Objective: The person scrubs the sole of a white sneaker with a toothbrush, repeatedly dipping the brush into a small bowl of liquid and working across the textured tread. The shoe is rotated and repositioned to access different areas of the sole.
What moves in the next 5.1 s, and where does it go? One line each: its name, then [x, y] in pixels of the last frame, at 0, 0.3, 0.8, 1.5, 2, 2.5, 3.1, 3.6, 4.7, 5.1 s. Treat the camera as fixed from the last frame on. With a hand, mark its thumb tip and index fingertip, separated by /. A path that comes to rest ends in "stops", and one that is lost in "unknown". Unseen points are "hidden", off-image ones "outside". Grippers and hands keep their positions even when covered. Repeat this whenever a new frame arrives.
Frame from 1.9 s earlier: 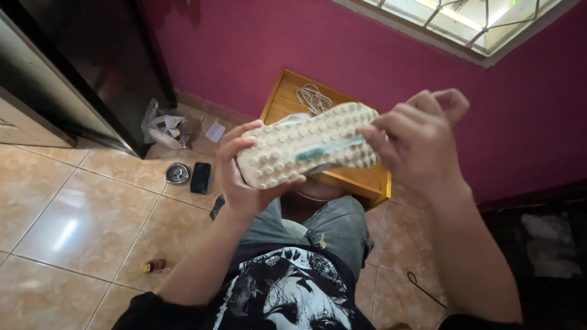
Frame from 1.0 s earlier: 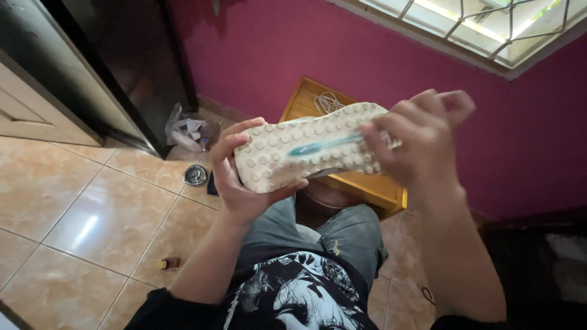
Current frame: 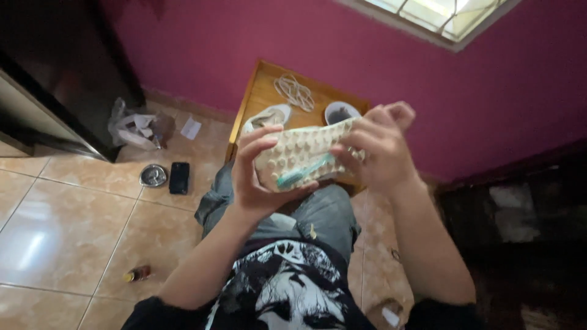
white sneaker: [310, 156] [316, 159] [318, 160] [312, 160] [318, 162] [316, 160] [320, 157] [322, 158] [324, 161] [324, 163]
teal toothbrush: [323, 162] [337, 148] [336, 160] [331, 165] [339, 160] [347, 156] [335, 175] [340, 173] [335, 181] [329, 188]
left hand: [317, 184]/[275, 140] [321, 187]/[282, 145] [324, 187]/[286, 147] [322, 189]/[278, 146] [321, 189]/[274, 145] [320, 188]/[271, 148] [321, 188]/[272, 148] [321, 194]/[270, 152] [326, 190]/[279, 150] [324, 185]/[282, 151]
right hand: [328, 148]/[339, 148] [344, 133]/[355, 136] [344, 146]/[353, 147] [339, 153]/[345, 153] [350, 146]/[361, 149] [358, 144]/[365, 147] [347, 161]/[354, 161] [358, 157]/[359, 159] [344, 169]/[350, 167] [338, 178]/[344, 174]

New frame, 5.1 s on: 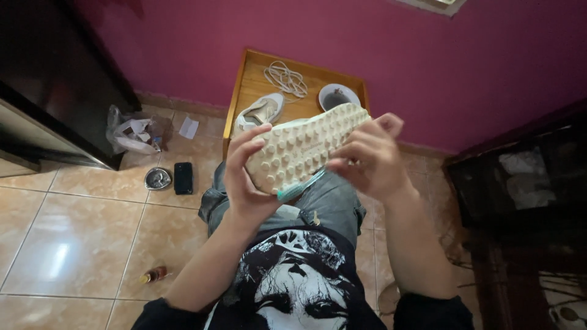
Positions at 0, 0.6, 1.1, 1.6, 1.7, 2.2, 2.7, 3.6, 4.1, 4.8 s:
teal toothbrush: [318, 175] [339, 160] [335, 156] [315, 155] [330, 138] [338, 135] [328, 139] [312, 143] [316, 125] [301, 136]
left hand: [311, 173]/[261, 143] [313, 183]/[257, 144] [306, 173]/[246, 139] [319, 184]/[268, 151] [320, 185]/[267, 150] [314, 190]/[263, 147] [319, 192]/[275, 152] [312, 182]/[264, 139] [310, 183]/[257, 139] [309, 185]/[254, 140]
right hand: [326, 164]/[333, 160] [348, 146]/[354, 148] [344, 144]/[352, 143] [322, 144]/[334, 140] [339, 127]/[353, 126] [354, 127]/[364, 128] [339, 121]/[352, 127] [323, 122]/[337, 131] [326, 105]/[342, 116] [321, 106]/[334, 113]

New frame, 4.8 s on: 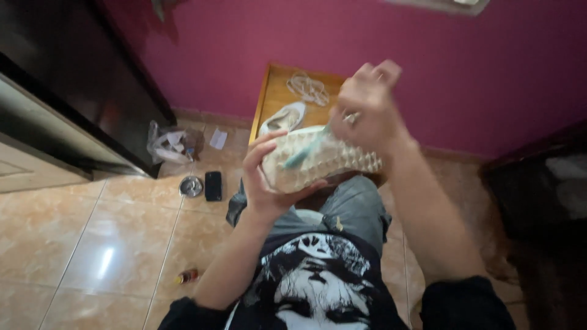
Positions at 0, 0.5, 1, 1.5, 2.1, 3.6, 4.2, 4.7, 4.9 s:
white sneaker: [319, 158] [322, 158] [325, 161] [322, 161] [318, 158] [325, 152] [333, 161] [333, 164] [337, 166]
teal toothbrush: [318, 139] [335, 145] [335, 134] [336, 128] [344, 134] [422, 164] [439, 171] [402, 180] [407, 182]
left hand: [326, 185]/[273, 143] [333, 184]/[290, 147] [337, 185]/[295, 146] [335, 184]/[291, 145] [331, 187]/[280, 141] [328, 193]/[263, 156] [328, 198]/[262, 163] [329, 200]/[260, 170] [334, 203]/[268, 171]
right hand: [337, 110]/[350, 116] [355, 113]/[363, 121] [354, 101]/[363, 114] [352, 101]/[367, 117] [369, 116]/[375, 129] [435, 158]/[423, 175] [452, 176]/[422, 172] [413, 178]/[402, 182] [419, 181]/[407, 181]

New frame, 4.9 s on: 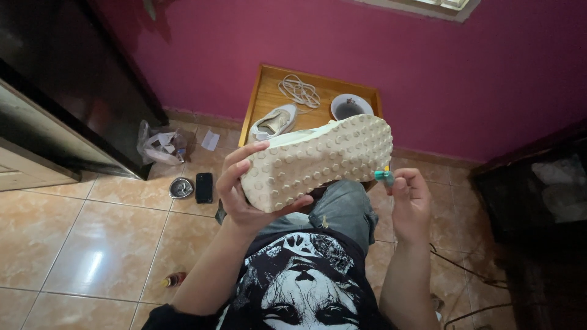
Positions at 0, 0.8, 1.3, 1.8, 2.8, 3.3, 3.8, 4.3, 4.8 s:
white sneaker: [317, 160] [315, 153] [315, 145] [303, 133] [307, 132] [312, 133] [322, 145] [327, 151] [332, 163]
teal toothbrush: [391, 180] [367, 181] [334, 156] [339, 141] [323, 163] [328, 174] [370, 169] [395, 166] [385, 164]
left hand: [315, 198]/[249, 164] [313, 190]/[253, 160] [316, 180]/[279, 159] [309, 162]/[263, 147] [308, 162]/[262, 139] [313, 168]/[264, 137] [327, 184]/[276, 158] [328, 192]/[271, 166] [334, 201]/[293, 180]
right hand: [402, 179]/[391, 180] [370, 176]/[373, 176] [334, 155]/[344, 157] [343, 141]/[352, 147] [325, 162]/[336, 162] [328, 171]/[337, 172] [379, 175]/[379, 174] [400, 168]/[409, 173] [388, 167]/[388, 169]

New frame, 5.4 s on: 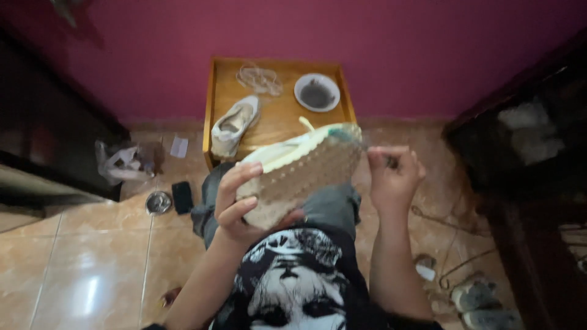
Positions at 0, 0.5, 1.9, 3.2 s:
teal toothbrush: [364, 147] [337, 167] [355, 155] [342, 161]
left hand: [305, 211]/[252, 202] [303, 215]/[245, 200] [296, 209]/[240, 187] [290, 203]/[231, 183]
right hand: [367, 148]/[377, 152] [342, 165]/[357, 163] [359, 155]/[364, 156] [344, 163]/[351, 164]

